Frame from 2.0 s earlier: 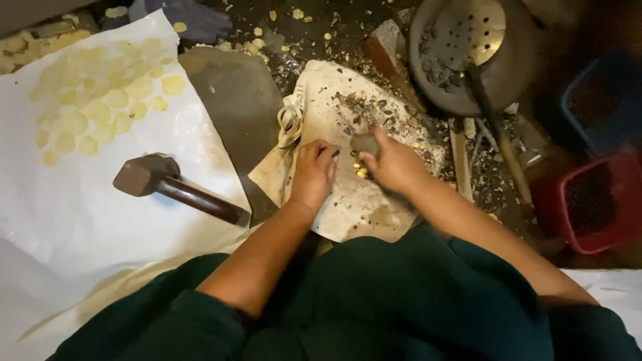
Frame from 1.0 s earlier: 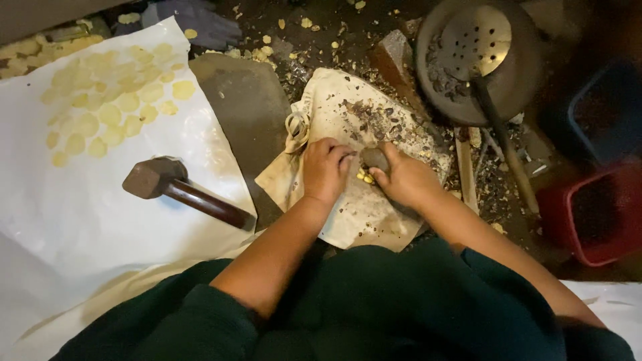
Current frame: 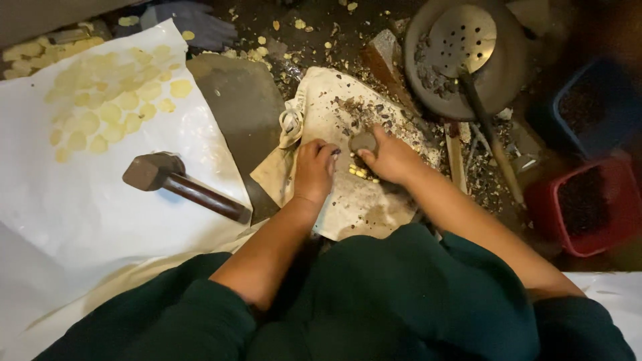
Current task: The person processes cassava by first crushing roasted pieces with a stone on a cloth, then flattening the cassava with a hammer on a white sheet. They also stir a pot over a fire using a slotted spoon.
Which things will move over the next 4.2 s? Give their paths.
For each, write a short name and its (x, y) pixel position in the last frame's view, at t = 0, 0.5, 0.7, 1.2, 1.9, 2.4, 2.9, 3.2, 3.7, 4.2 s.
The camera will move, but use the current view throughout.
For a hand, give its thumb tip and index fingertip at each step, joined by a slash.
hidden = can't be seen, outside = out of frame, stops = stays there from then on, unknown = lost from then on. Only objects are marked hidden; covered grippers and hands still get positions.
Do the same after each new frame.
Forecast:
round grey stone: (363, 142) (366, 143) (349, 150) (369, 150) (357, 148) (362, 137) (357, 140) (351, 146) (347, 133) (353, 136)
left hand: (334, 157)/(336, 150) (345, 160)/(337, 145) (327, 162)/(328, 151) (347, 156)/(341, 149) (329, 150)/(334, 144) (336, 152)/(340, 142) (320, 154)/(326, 149) (333, 144)/(334, 122) (327, 160)/(320, 132) (326, 166)/(323, 137)
right hand: (360, 157)/(369, 141) (363, 159)/(370, 134) (353, 163)/(353, 138) (365, 165)/(373, 145) (354, 161)/(364, 142) (355, 153)/(366, 128) (349, 154)/(360, 134) (348, 164)/(355, 141) (340, 145)/(352, 127) (353, 153)/(356, 127)

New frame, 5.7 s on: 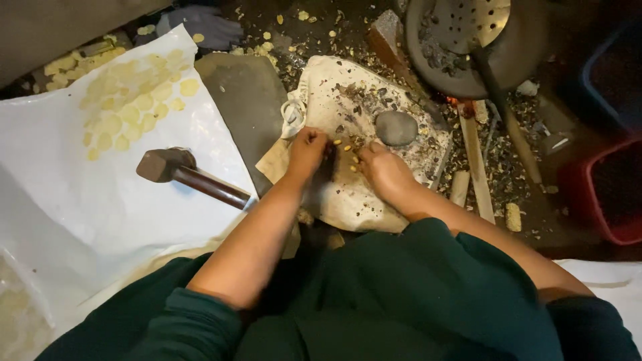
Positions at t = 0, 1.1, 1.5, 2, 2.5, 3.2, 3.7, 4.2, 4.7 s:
square-headed hammer with dark handle: (191, 178) (191, 178) (191, 178) (191, 178) (191, 178) (220, 117) (217, 98) outside (174, 106)
handful of small yellow cassava pieces: (348, 153) (349, 164) (324, 155) (339, 165) outside hidden hidden hidden (118, 148)
left hand: (326, 136)/(324, 136) (341, 153)/(349, 143) (325, 136)/(333, 140) (345, 151)/(354, 157) (7, 18)/(81, 35) (193, 113)/(195, 110) (182, 124)/(179, 117) (184, 121)/(179, 119) (163, 140)/(160, 136)
right hand: (362, 169)/(362, 162) (359, 169)/(359, 163) (351, 176)/(350, 169) (347, 165)/(348, 148) (295, 156)/(287, 142) (210, 134)/(233, 125) (217, 110)/(239, 103) (207, 77)/(236, 75) (166, 122)/(191, 113)

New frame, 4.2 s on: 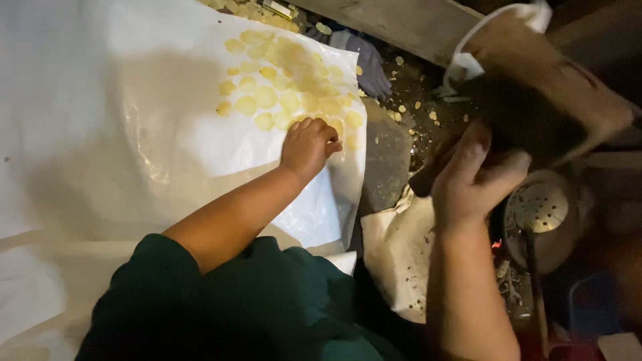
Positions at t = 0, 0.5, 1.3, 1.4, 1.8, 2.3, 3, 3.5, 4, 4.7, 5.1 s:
square-headed hammer with dark handle: (512, 110) (361, 142) (349, 133) (352, 117) (348, 118) (311, 148) (318, 125) (295, 145) (290, 145) (274, 150) (336, 18)
handful of small yellow cassava pieces: hidden (306, 147) (282, 145) (279, 142) hidden hidden hidden hidden hidden hidden hidden
left hand: (337, 146)/(332, 140) (304, 146)/(304, 140) (283, 147)/(282, 137) (283, 147)/(281, 138) (289, 145)/(287, 140) (263, 151)/(262, 144) (263, 145)/(261, 141) (246, 152)/(242, 142) (236, 152)/(235, 150) (224, 151)/(222, 145) (236, 130)/(230, 129)
right hand: (415, 150)/(428, 160) (348, 150)/(363, 154) (333, 137)/(350, 140) (337, 127)/(354, 129) (342, 130)/(357, 137) (305, 162)/(326, 156) (305, 137)/(324, 138) (292, 159)/(313, 150) (286, 160)/(305, 152) (274, 162)/(292, 149) (304, 102)/(326, 95)

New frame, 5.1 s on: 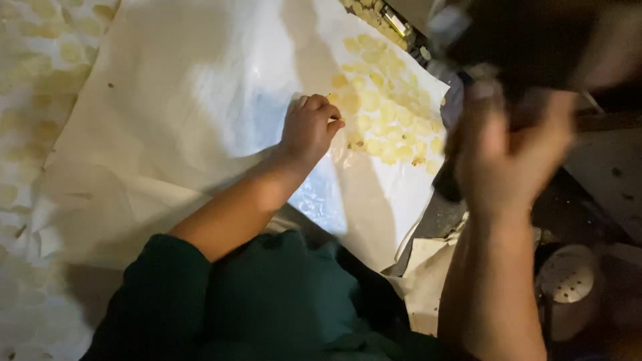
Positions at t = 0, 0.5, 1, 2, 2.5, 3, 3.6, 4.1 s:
square-headed hammer with dark handle: (517, 65) (365, 121) (380, 123) (361, 147) (350, 142) (483, 82) (357, 96) (370, 187)
left hand: (339, 125)/(334, 123) (311, 145)/(316, 137) (325, 148)/(328, 135) (294, 163)/(292, 140) (299, 149)/(296, 144) (321, 122)/(319, 121) (290, 138)/(292, 131) (301, 145)/(300, 128)
right hand: (444, 126)/(462, 125) (352, 137)/(370, 136) (368, 137)/(378, 138) (348, 162)/(367, 158) (348, 156)/(367, 151) (431, 100)/(438, 109) (346, 121)/(367, 123) (358, 206)/(376, 207)

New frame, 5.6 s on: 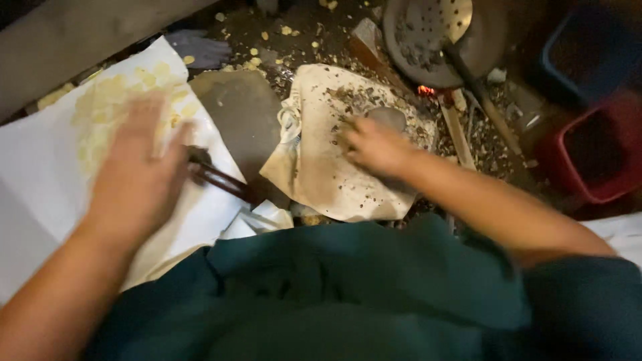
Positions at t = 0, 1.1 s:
left hand: (191, 165)/(176, 114) (356, 168)/(362, 158)
right hand: (355, 153)/(345, 131) (385, 155)/(388, 151)

